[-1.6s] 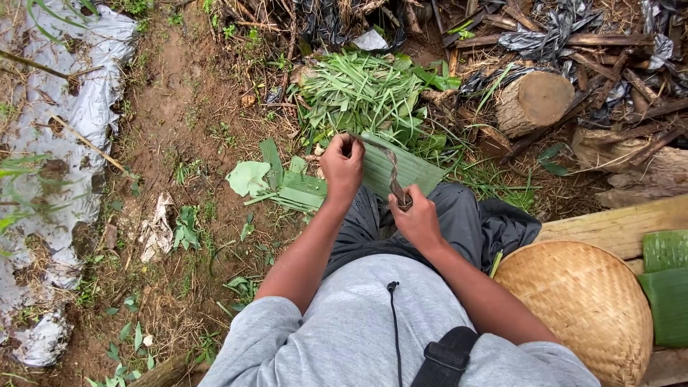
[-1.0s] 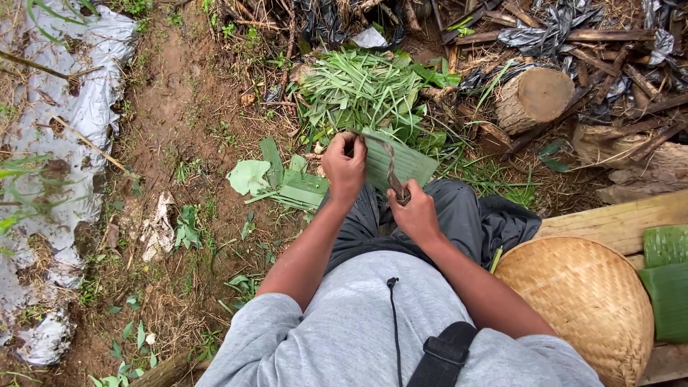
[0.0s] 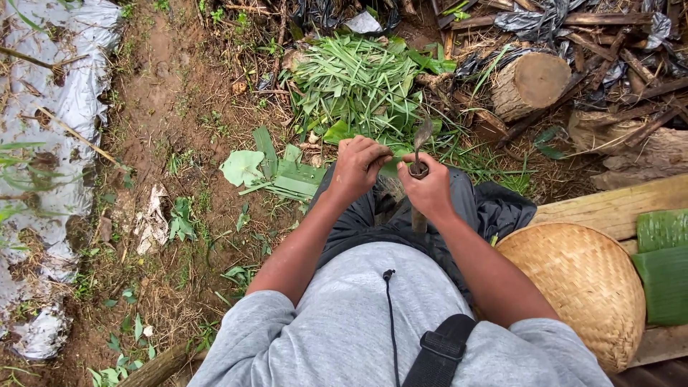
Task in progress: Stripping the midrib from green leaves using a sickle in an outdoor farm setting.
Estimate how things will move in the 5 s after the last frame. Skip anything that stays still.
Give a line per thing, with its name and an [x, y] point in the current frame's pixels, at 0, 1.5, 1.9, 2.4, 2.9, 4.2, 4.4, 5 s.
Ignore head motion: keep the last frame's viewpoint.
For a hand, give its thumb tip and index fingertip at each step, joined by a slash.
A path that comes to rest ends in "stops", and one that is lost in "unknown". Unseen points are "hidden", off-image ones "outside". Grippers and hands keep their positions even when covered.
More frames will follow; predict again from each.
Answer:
sickle with wooden handle: [417, 156] [507, 121] [399, 155] [383, 162] stops
green banana leaf piece: [391, 167] [293, 136] [347, 143] [362, 155] [387, 157] [394, 160] [395, 159] [398, 155]
left hand: [392, 156]/[390, 154] [271, 117]/[270, 117] [334, 124]/[332, 124] [349, 135]/[348, 136] [347, 130]/[348, 132] [352, 131]/[350, 132] stops
right hand: [401, 166]/[402, 160] [474, 139]/[479, 134] [394, 177]/[398, 178] [385, 183]/[393, 186] stops

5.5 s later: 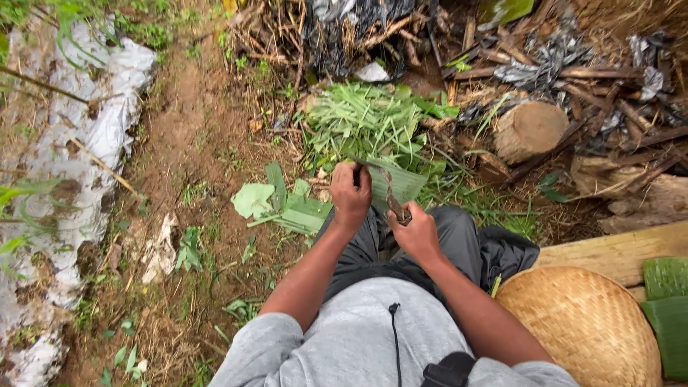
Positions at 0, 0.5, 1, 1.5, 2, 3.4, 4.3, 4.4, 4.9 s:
sickle with wooden handle: [390, 193] [411, 190] [409, 179] [451, 172] [544, 168] [394, 191] [389, 191] stops
green banana leaf piece: [396, 183] [386, 192] [386, 225] [373, 211] [307, 191] [385, 186] [377, 185] [377, 185] [382, 187]
left hand: [363, 169]/[363, 174] [367, 170]/[364, 171] [385, 186]/[384, 184] [347, 168]/[349, 167] [236, 156]/[239, 157] [358, 161]/[358, 160] stops
right hand: [391, 213]/[400, 212] [396, 208]/[401, 209] [394, 194]/[393, 188] [436, 187]/[435, 185] [522, 184]/[528, 182] [389, 212]/[398, 214] stops

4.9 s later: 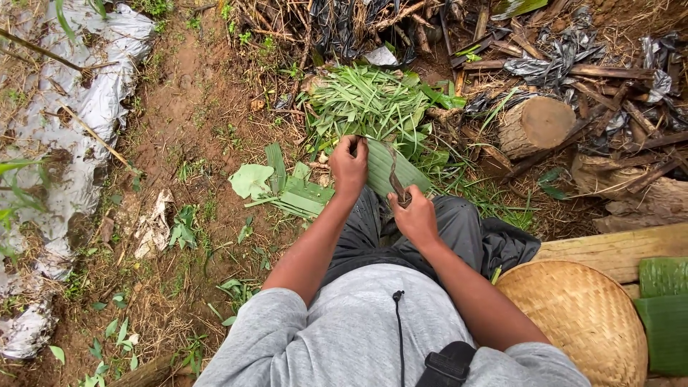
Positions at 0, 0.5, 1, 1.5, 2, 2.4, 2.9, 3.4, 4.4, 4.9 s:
sickle with wooden handle: [393, 176] [410, 175] [423, 169] [426, 154] [435, 151] [447, 155] [476, 161] [497, 176] [428, 151] [415, 153]
green banana leaf piece: [391, 172] [387, 178] [386, 183] [387, 198] [384, 195] [357, 159] [318, 142] [269, 139] [388, 184] [386, 189]
left hand: [367, 142]/[365, 145] [369, 141]/[368, 141] [382, 155]/[382, 154] [393, 165]/[393, 158] [387, 170]/[379, 159] [346, 134]/[334, 130] [288, 112]/[276, 113] [221, 115]/[206, 119] [392, 175]/[380, 169] [387, 167]/[387, 161]
right hand: [394, 196]/[402, 199] [403, 192]/[411, 197] [410, 183]/[411, 187] [406, 172]/[406, 173] [411, 168]/[411, 169] [430, 174]/[430, 178] [457, 176]/[456, 180] [476, 186]/[476, 188] [406, 168]/[407, 165] [400, 176]/[400, 171]

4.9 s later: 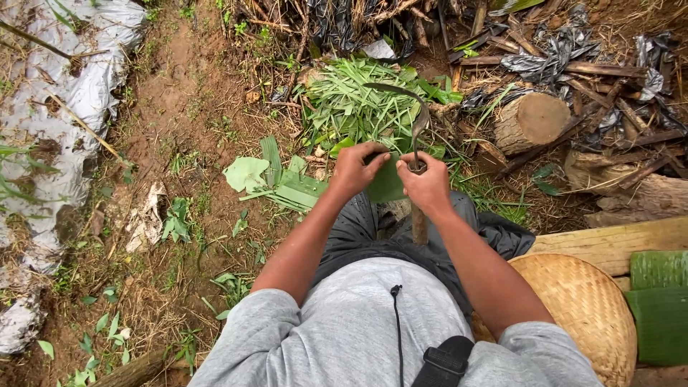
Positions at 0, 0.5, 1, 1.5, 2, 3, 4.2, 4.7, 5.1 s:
sickle with wooden handle: [415, 145] [407, 175] [401, 177] [400, 177] [400, 175] [404, 177] [431, 140] [443, 134] [456, 141]
green banana leaf piece: [385, 181] [383, 164] [384, 160] [388, 160] [391, 158] [391, 158] [388, 175] [385, 168] [351, 135]
left hand: [386, 159]/[386, 153] [368, 140]/[368, 141] [367, 137]/[367, 141] [366, 136]/[366, 140] [369, 136]/[370, 141] [372, 135]/[371, 139] [391, 152]/[389, 133] [388, 157]/[382, 151] [347, 121]/[340, 119]
right hand: [400, 167]/[400, 163] [400, 190]/[402, 192] [397, 192]/[400, 194] [396, 194]/[399, 195] [396, 193]/[400, 194] [398, 194]/[402, 196] [404, 160]/[406, 157] [416, 151]/[417, 152] [436, 161]/[436, 160]

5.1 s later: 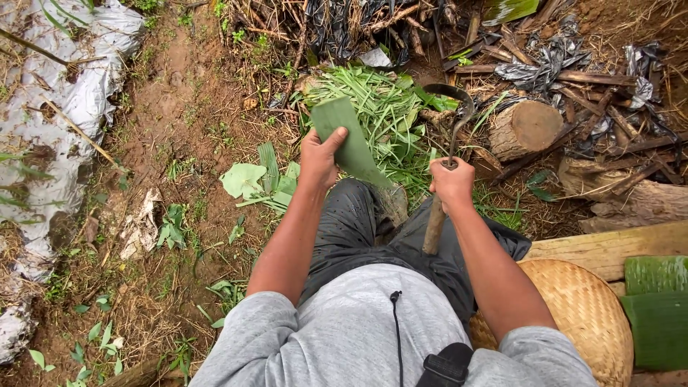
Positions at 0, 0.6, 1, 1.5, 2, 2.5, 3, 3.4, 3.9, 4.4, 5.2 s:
sickle with wooden handle: [453, 147] [493, 155] [505, 156] [448, 147] [425, 149] [412, 153] [412, 166] [407, 179] [403, 180] [399, 182] [396, 181]
green banana leaf piece: [348, 141] [285, 132] [236, 129] [359, 147] [385, 167] [383, 175] [380, 169] [383, 169] [386, 167] stops
left hand: [345, 128]/[338, 125] [258, 110]/[249, 112] [202, 119]/[193, 121] [360, 140]/[352, 134] [392, 160]/[383, 151] [376, 148]/[375, 143] [368, 144]/[369, 140] stops
right hand: [433, 166]/[433, 166] [474, 165]/[474, 166] [483, 167]/[485, 166] [422, 164]/[423, 162] [402, 168]/[406, 164] [398, 177]/[400, 172] [405, 180]/[407, 179] [398, 194]/[402, 197] [394, 197]/[400, 201] stops

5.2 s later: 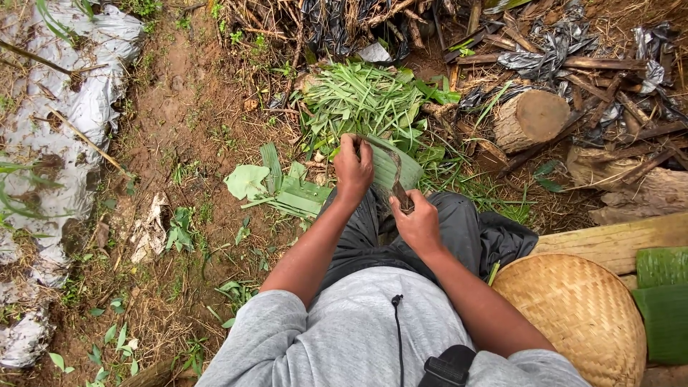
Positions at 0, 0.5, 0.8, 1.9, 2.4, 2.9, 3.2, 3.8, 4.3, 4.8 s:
sickle with wooden handle: [397, 181] [393, 179] [400, 175] [423, 145] [445, 145] [417, 152] [422, 147] [450, 148] [469, 147] [425, 146]
green banana leaf piece: [390, 168] [389, 168] [388, 159] [383, 175] [367, 160] [371, 158] [376, 148] [311, 124] [264, 127] [376, 158]
left hand: [366, 143]/[365, 144] [367, 144]/[365, 145] [366, 134]/[364, 136] [391, 169]/[383, 159] [367, 149]/[360, 144] [372, 144]/[364, 137] [385, 167]/[376, 153] [326, 132]/[316, 122] [280, 133]/[268, 130] [391, 174]/[383, 164]
right hand: [393, 196]/[400, 199] [393, 194]/[399, 198] [396, 194]/[404, 197] [402, 163]/[401, 162] [422, 158]/[423, 158] [400, 174]/[400, 172] [402, 167]/[402, 167] [434, 167]/[433, 166] [454, 163]/[452, 162] [400, 163]/[404, 157]

